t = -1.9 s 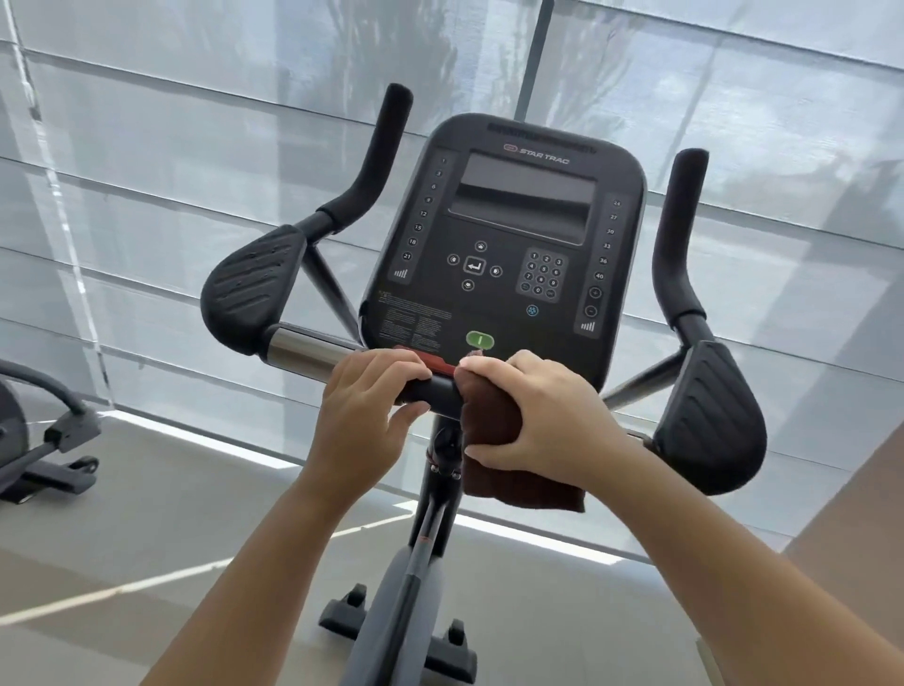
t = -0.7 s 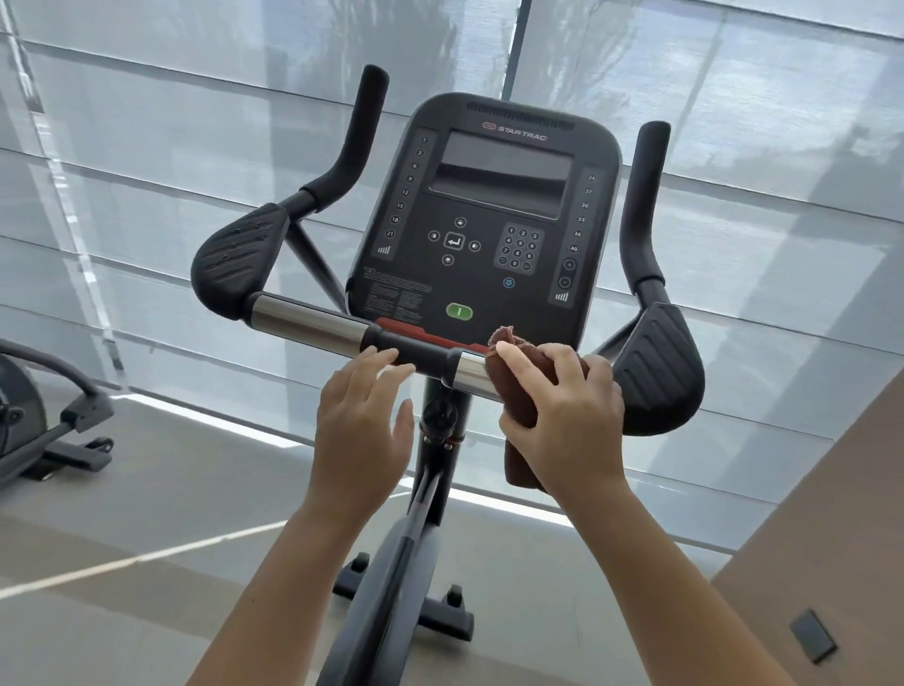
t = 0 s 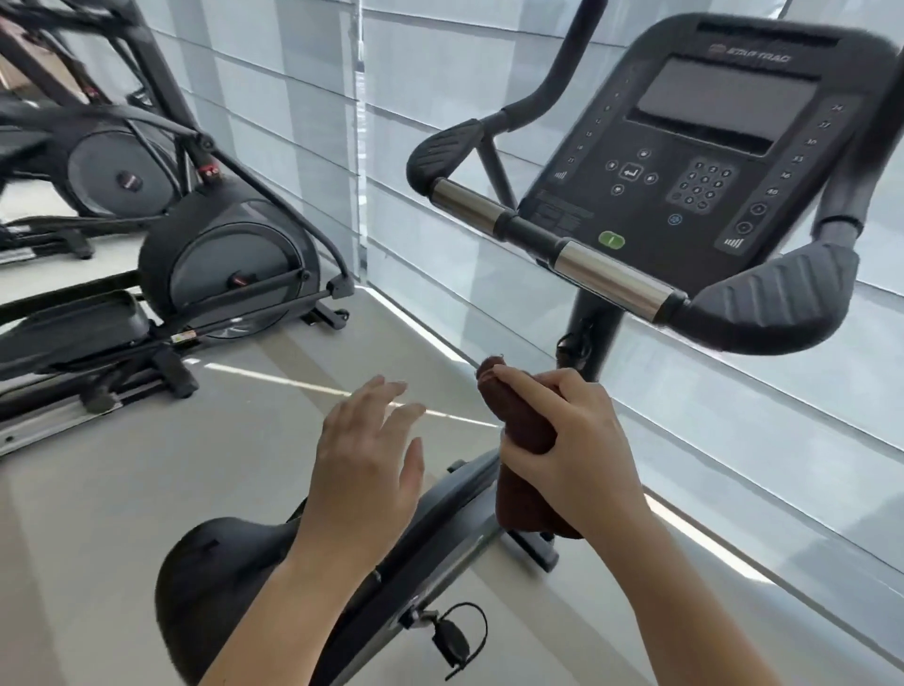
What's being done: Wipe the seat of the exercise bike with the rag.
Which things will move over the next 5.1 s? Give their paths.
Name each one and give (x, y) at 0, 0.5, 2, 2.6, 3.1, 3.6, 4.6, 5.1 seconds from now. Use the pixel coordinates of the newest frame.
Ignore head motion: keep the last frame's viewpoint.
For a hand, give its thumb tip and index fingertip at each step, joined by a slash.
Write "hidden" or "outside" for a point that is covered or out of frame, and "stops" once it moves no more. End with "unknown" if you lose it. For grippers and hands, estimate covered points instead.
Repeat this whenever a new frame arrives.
brown rag: (530, 434) (371, 528) (50, 255) (211, 181) (322, 145) (431, 137) stops
left hand: (410, 448)/(420, 412) (258, 553)/(266, 499) (16, 228)/(23, 197) (219, 166)/(230, 146) (338, 163)/(352, 146) (423, 141)/(446, 125) (445, 145)/(486, 118) (450, 145)/(490, 127)
right hand: (505, 430)/(496, 363) (342, 528)/(323, 447) (48, 261)/(44, 209) (216, 187)/(229, 144) (330, 150)/(342, 109) (435, 121)/(456, 87) (439, 132)/(455, 112) (441, 136)/(455, 113)

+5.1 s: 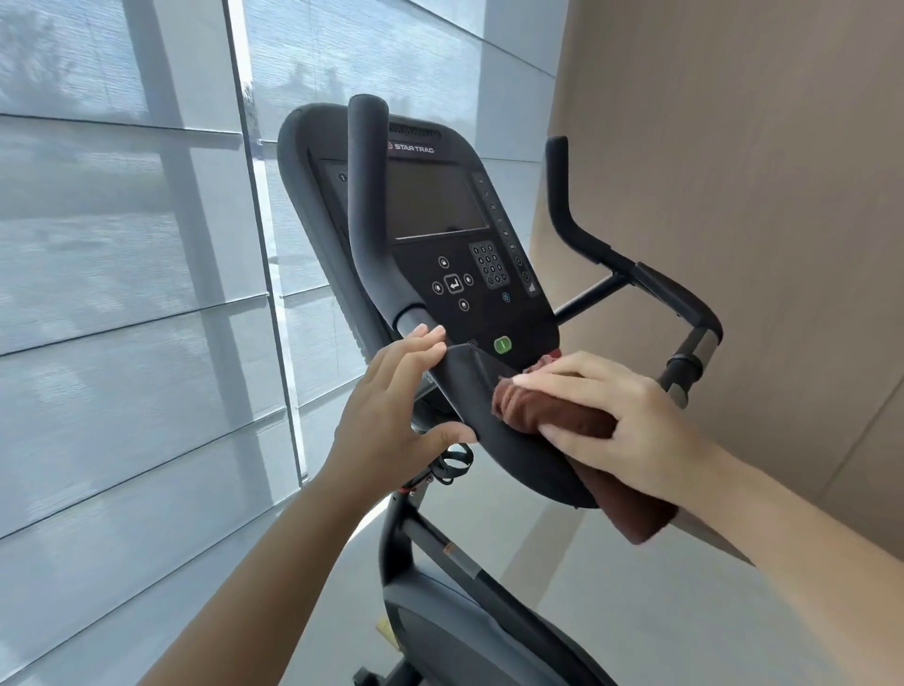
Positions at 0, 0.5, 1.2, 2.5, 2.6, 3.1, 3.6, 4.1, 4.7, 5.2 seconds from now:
brown rag: (579, 423) (589, 442) (613, 440) (642, 475) (657, 462) (522, 404) (486, 364) (515, 424) (414, 238) (405, 282)
left hand: (482, 426)/(441, 352) (486, 419)/(441, 353) (489, 426)/(441, 355) (513, 464)/(484, 384) (511, 462)/(483, 381) (458, 398)/(447, 314) (450, 374)/(448, 327) (414, 372)/(432, 315) (376, 289)/(361, 210) (370, 280)/(354, 194)
right hand: (535, 421)/(509, 372) (550, 438)/(523, 387) (588, 407)/(609, 337) (606, 521)/(610, 401) (595, 504)/(628, 361) (490, 370)/(472, 316) (460, 353)/(446, 291) (502, 428)/(470, 354) (397, 210)/(396, 154) (390, 296)/(346, 253)

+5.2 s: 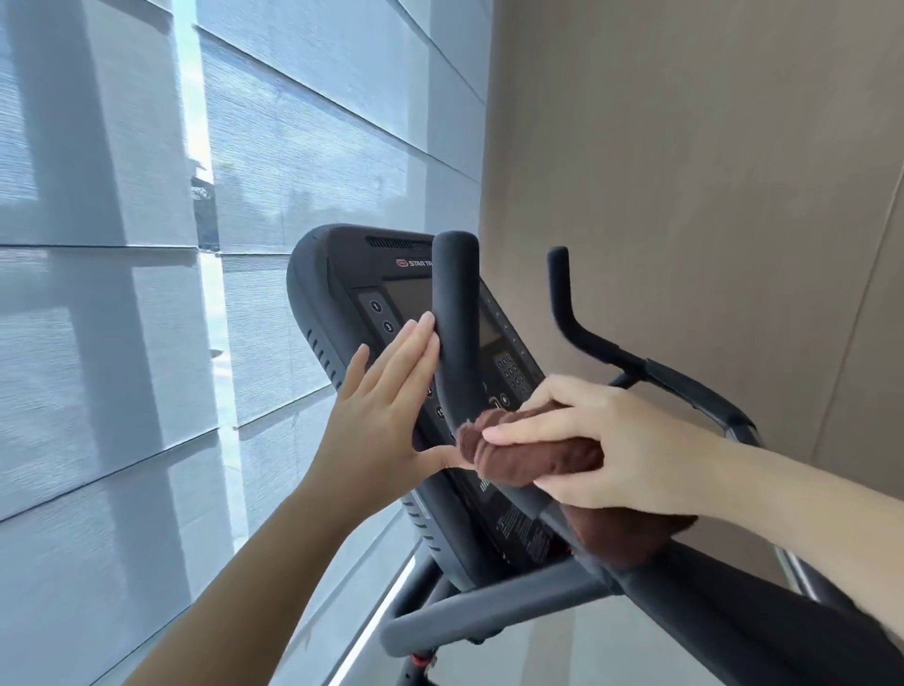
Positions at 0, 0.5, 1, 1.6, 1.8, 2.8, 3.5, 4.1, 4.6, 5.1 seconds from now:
brown rag: (565, 461) (552, 460) (584, 426) (526, 360) (501, 356) (449, 293) (435, 384) (458, 421) (576, 522) outside
left hand: (480, 449)/(434, 338) (493, 460)/(438, 335) (449, 402)/(430, 341) (445, 374)/(432, 326) (436, 358)/(441, 305) (395, 373)/(418, 337) (382, 375)/(393, 364) (403, 418)/(421, 394) (486, 487)/(502, 452) (580, 571)/(587, 522)
right hand: (531, 476)/(475, 429) (497, 457)/(442, 407) (536, 423)/(502, 356) (491, 344)/(497, 280) (465, 351)/(481, 271) (425, 249)/(470, 190) (423, 359)/(463, 304) (441, 405)/(487, 356) (539, 509)/(571, 427) (755, 628)/(783, 521)

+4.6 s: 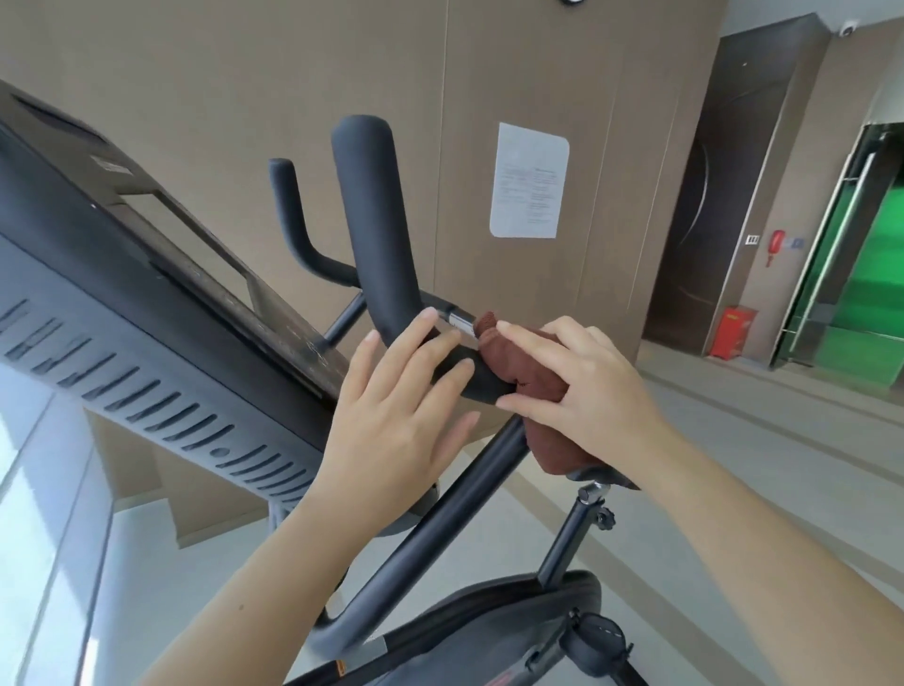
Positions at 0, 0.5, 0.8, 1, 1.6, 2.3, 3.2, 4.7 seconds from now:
brown rag: (540, 385) (652, 392) (617, 396) (625, 407) (723, 490) (768, 523) (643, 443) (605, 454)
left hand: (465, 399)/(455, 365) (557, 413)/(533, 384) (559, 409)/(540, 391) (561, 416)/(546, 389) (647, 515)/(629, 479) (741, 504)/(728, 480) (610, 462)/(597, 446) (594, 471)/(575, 459)
right hand: (500, 395)/(500, 320) (618, 389)/(609, 330) (585, 383)/(565, 348) (602, 399)/(586, 359) (700, 489)/(691, 438) (749, 521)/(743, 485) (636, 446)/(626, 427) (597, 457)/(579, 448)

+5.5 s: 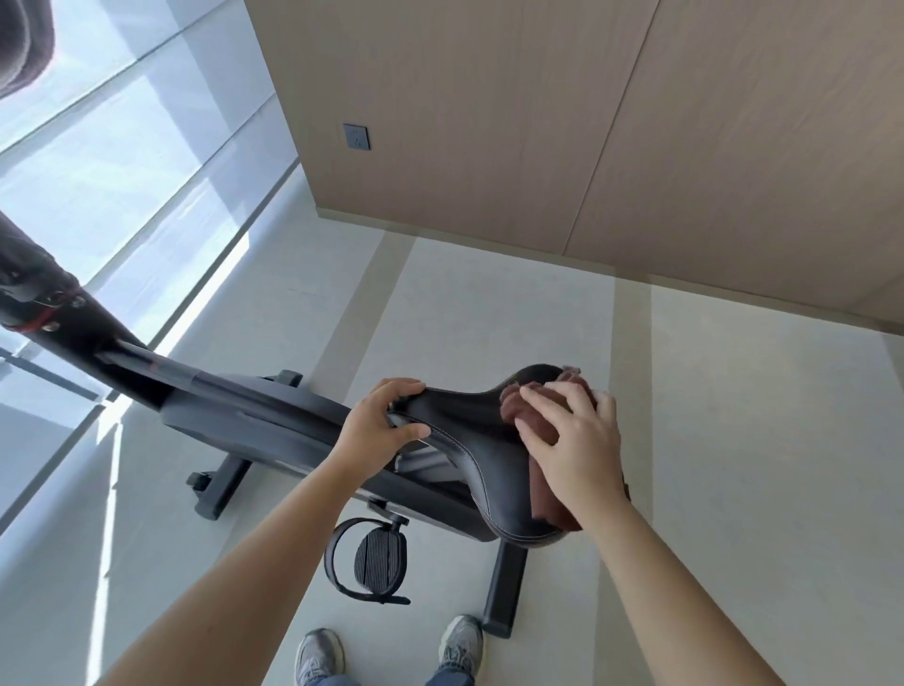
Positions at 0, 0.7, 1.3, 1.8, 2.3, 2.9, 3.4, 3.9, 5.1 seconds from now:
brown rag: (540, 441) (503, 446) (494, 444) (502, 410) (507, 392) (510, 392) (560, 373) (562, 424) (556, 439)
left hand: (428, 430)/(426, 388) (426, 428)/(426, 390) (426, 426)/(424, 389) (440, 431)/(407, 382) (471, 450)/(393, 401) (474, 450)/(390, 405) (472, 446)/(442, 382) (474, 450)/(452, 388) (471, 444)/(451, 387)
right hand: (522, 414)/(525, 386) (484, 427)/(494, 397) (482, 431)/(486, 401) (468, 411)/(449, 376) (476, 411)/(437, 386) (476, 411)/(438, 396) (517, 385)/(493, 370) (540, 405)/(540, 375) (546, 389)/(554, 358)

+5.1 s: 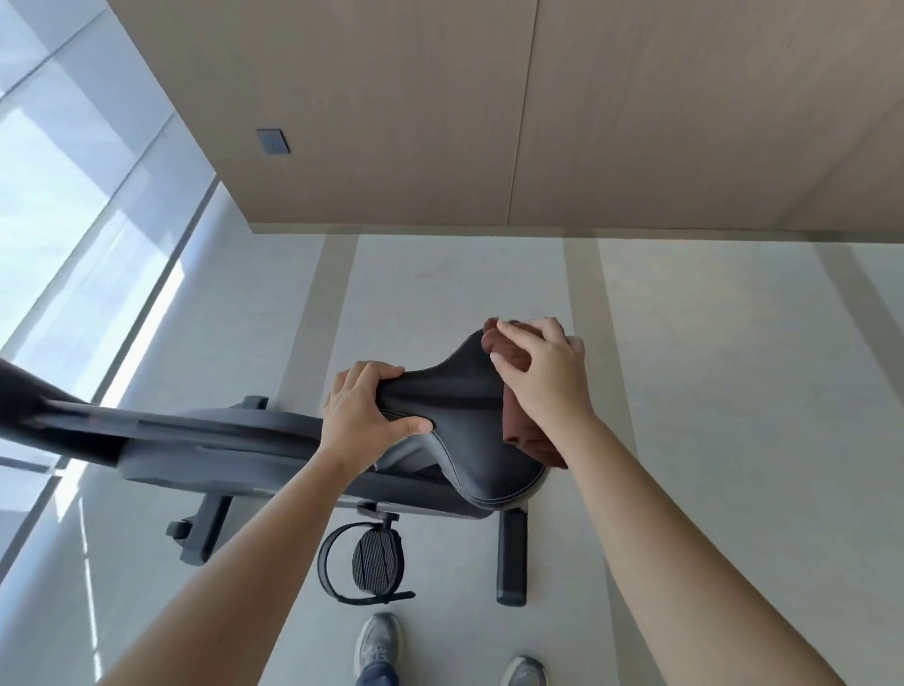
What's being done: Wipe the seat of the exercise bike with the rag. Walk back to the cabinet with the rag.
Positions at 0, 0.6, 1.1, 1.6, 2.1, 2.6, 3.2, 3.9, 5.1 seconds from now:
brown rag: (516, 396) (545, 392) (550, 360) (548, 430) (509, 455) (470, 413) (459, 428) (560, 573) hidden
left hand: (433, 421)/(403, 368) (437, 423)/(403, 370) (431, 422)/(401, 370) (431, 423)/(403, 371) (429, 418)/(403, 370) (425, 413)/(403, 368) (402, 416)/(400, 368) (471, 516)/(483, 461) unknown
right hand: (496, 348)/(498, 317) (519, 365)/(514, 330) (501, 340)/(485, 318) (530, 401)/(536, 366) (514, 418)/(534, 393) (456, 393)/(462, 357) (442, 440)/(450, 391) (547, 570)/(557, 500) unknown

